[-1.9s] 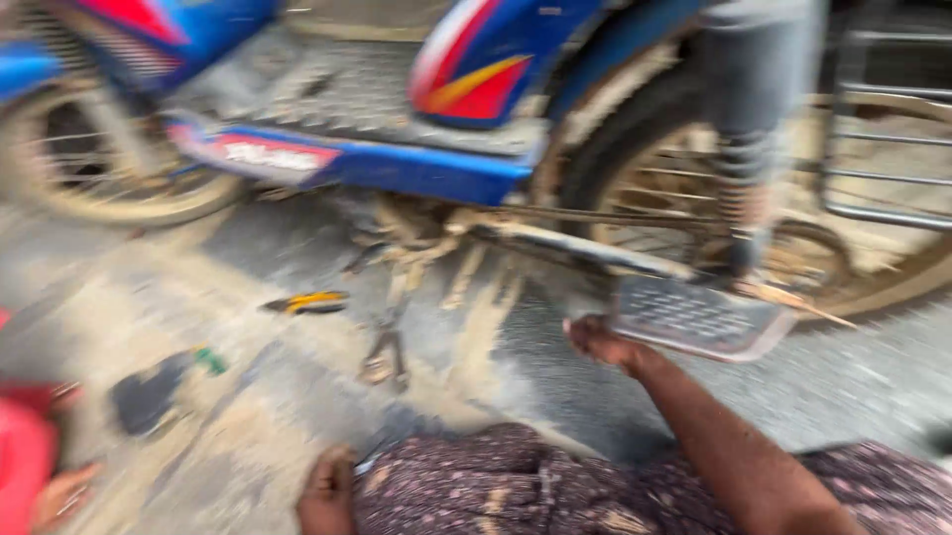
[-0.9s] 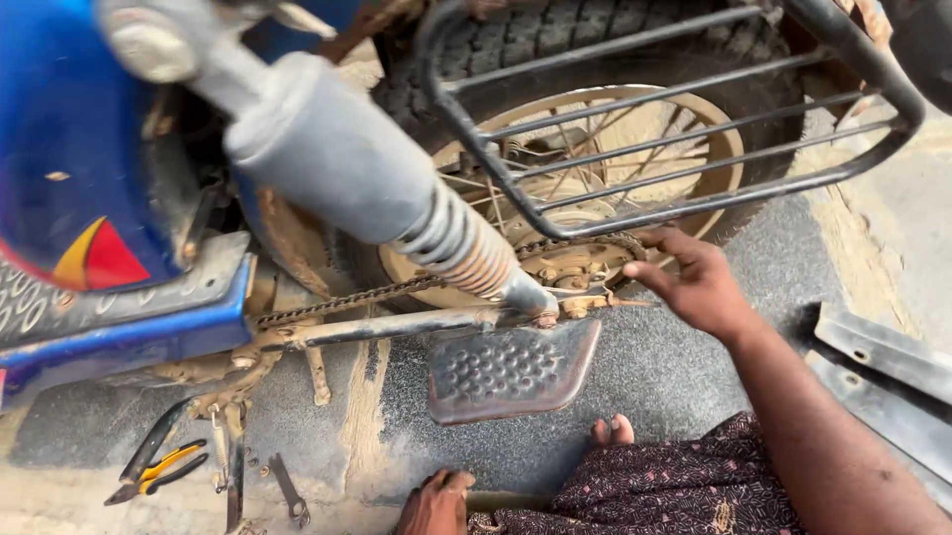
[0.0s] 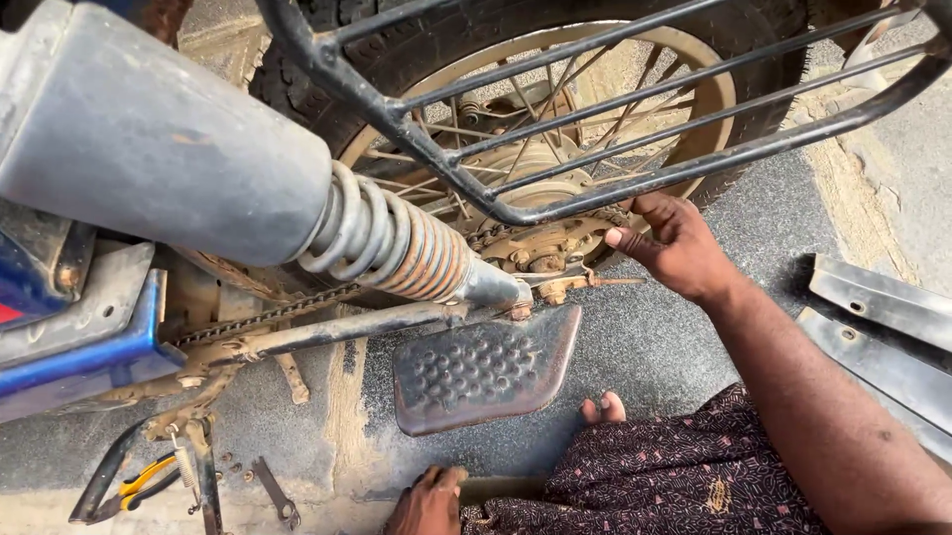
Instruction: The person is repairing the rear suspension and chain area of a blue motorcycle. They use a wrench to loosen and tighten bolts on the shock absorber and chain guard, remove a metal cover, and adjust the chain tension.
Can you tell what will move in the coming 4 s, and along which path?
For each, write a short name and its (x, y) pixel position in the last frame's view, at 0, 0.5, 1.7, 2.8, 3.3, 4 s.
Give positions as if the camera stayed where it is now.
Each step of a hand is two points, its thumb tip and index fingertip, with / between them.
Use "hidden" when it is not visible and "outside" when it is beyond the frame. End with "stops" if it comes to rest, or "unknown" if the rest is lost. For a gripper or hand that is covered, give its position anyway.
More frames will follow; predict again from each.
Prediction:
left hand: (450, 496)/(461, 475) (462, 493)/(476, 474) (434, 494)/(445, 467) (452, 500)/(463, 478) (336, 361)/(340, 345) (385, 313)/(396, 310)
right hand: (610, 239)/(607, 224) (646, 203)/(630, 208) (676, 202)/(662, 204) (688, 188)/(631, 208) (788, 189)/(669, 182) (638, 269)/(628, 249)

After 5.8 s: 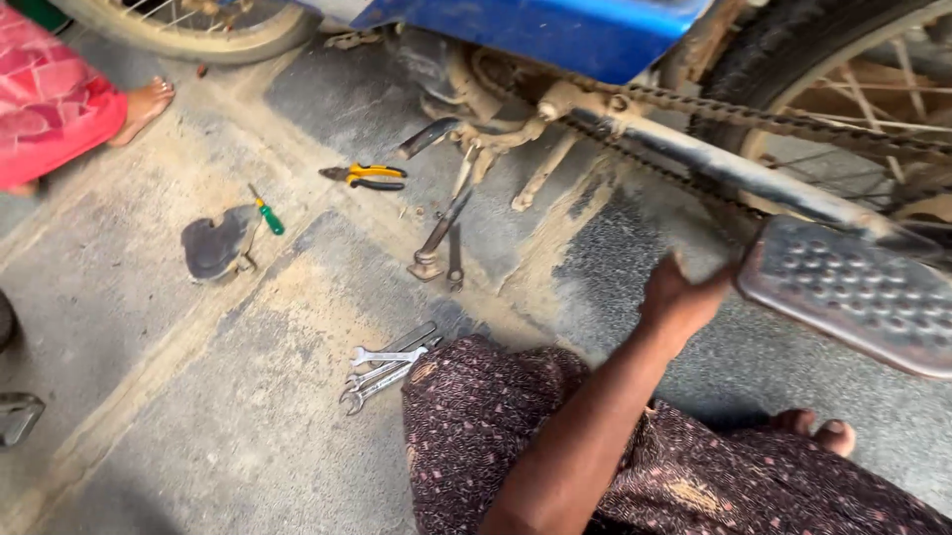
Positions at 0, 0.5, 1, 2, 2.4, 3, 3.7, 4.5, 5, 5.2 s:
long dark metal wrench: (402, 346) (402, 346) (429, 341) (697, 442) (939, 534) outside outside outside (939, 360) (943, 370)
left hand: (742, 265)/(681, 252) (561, 316)/(552, 287) (410, 359)/(413, 340) unknown

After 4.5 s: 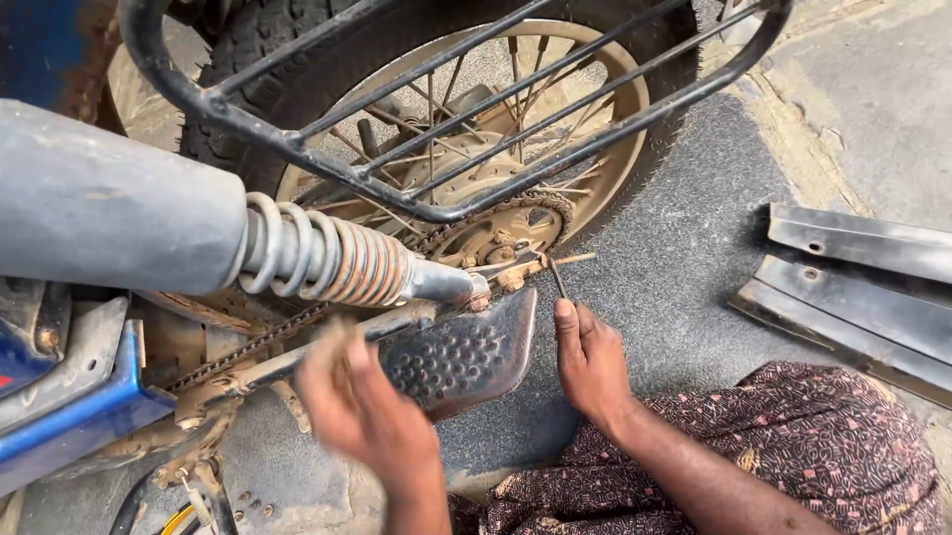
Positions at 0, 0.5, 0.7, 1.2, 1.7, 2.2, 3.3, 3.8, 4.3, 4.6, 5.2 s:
long dark metal wrench: (561, 288) (559, 289) (566, 293) (562, 321) (560, 329) (557, 326) (555, 301) (596, 329) (573, 292) (566, 281) (539, 257)
left hand: (357, 354)/(349, 336) (422, 290)/(348, 264) (436, 269)/(401, 265) (436, 267)/(428, 268) (433, 263)/(426, 262) (429, 263)/(425, 261) (436, 272)/(429, 271) (441, 266)/(432, 270) (429, 272)/(415, 270) (427, 274)/(403, 269) (420, 275)/(396, 270)
right hand: (563, 304)/(569, 335) (550, 284)/(563, 279) (559, 302)/(566, 301) (580, 348)/(562, 310) (565, 336)/(547, 303) (548, 305)/(541, 324) (560, 321)/(567, 303) (604, 379)/(596, 321) (592, 294)/(583, 277) (580, 276)/(577, 269) (532, 192)/(545, 219)

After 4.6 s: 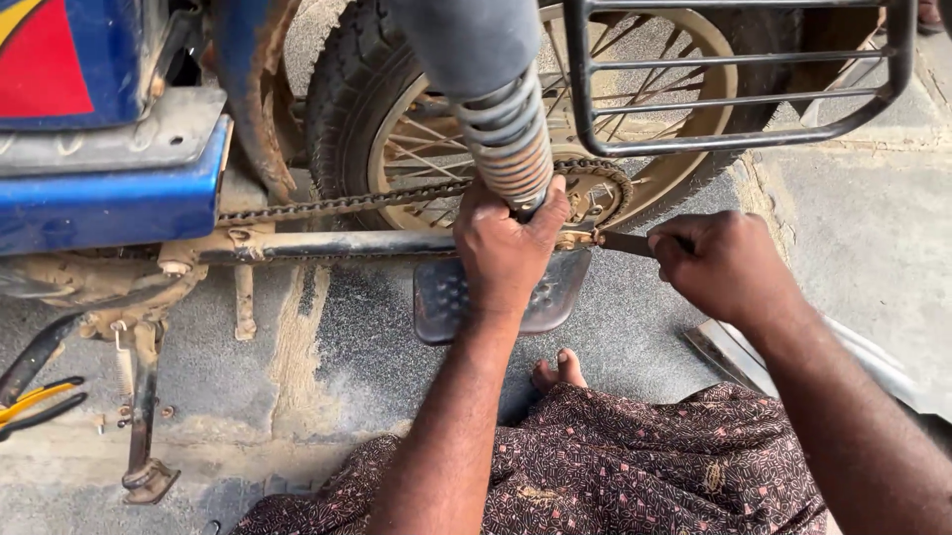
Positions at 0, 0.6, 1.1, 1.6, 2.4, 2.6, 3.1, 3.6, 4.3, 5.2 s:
long dark metal wrench: (643, 247) (628, 217) (607, 260) (595, 257) (581, 308) (605, 283) (637, 289) (633, 279) (611, 273) (596, 261)
right hand: (662, 243)/(654, 239) (653, 155)/(645, 185) (615, 274)/(630, 291) (577, 286)/(583, 276) (579, 303)/(587, 306) (600, 319)/(609, 324) (639, 313)/(646, 278) (636, 299)/(641, 274) (601, 300)/(613, 303) (586, 277)/(588, 260)

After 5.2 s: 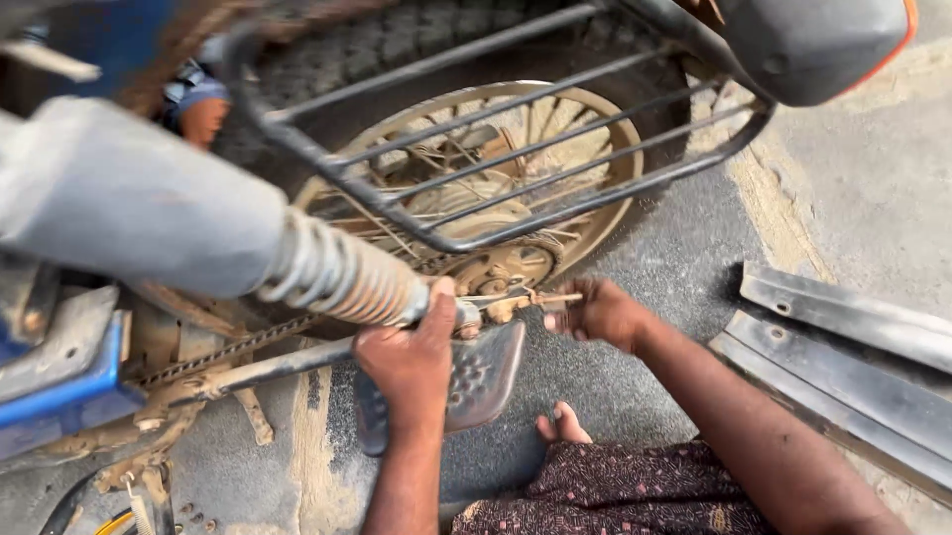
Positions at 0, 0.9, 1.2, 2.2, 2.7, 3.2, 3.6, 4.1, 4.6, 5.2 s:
long dark metal wrench: (553, 303) (557, 272) (560, 260) (533, 327) (537, 358) (548, 336) (558, 286) (563, 273) (560, 264) (567, 340)
right hand: (543, 324)/(548, 303) (572, 238)/(575, 211) (575, 216)/(593, 181) (576, 311)/(577, 299) (562, 402)/(566, 357) (554, 347)/(535, 370) (566, 275)/(560, 284) (575, 212)/(561, 232) (583, 202)/(585, 187) (599, 367)/(604, 351)

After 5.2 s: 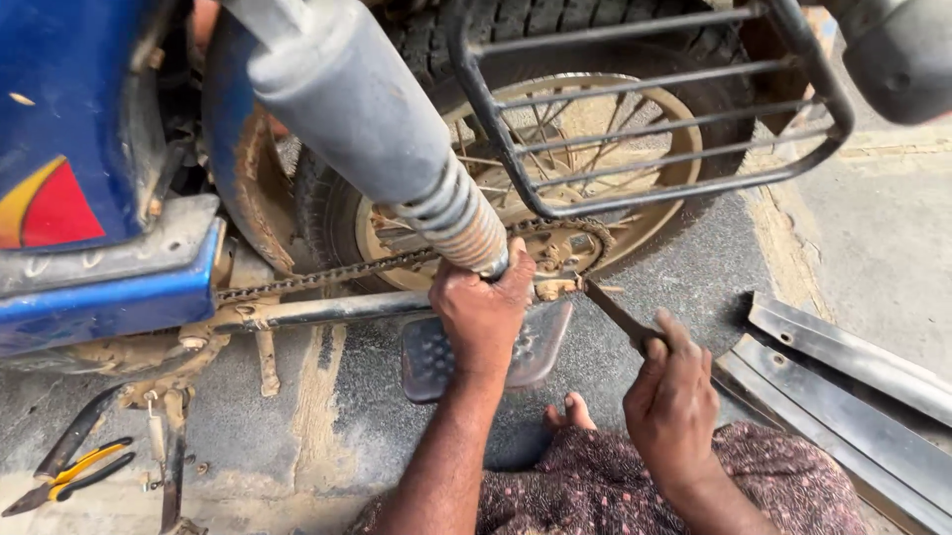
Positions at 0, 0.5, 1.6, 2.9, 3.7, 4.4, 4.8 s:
long dark metal wrench: (622, 318) (601, 333) (594, 266) (599, 266) (607, 269) (619, 281) (611, 278)
right hand: (651, 345)/(656, 332) (583, 392)/(595, 381) (611, 252)/(601, 270) (621, 215)/(614, 224) (638, 220)/(632, 229) (688, 223)/(664, 220) (681, 233)/(646, 233)

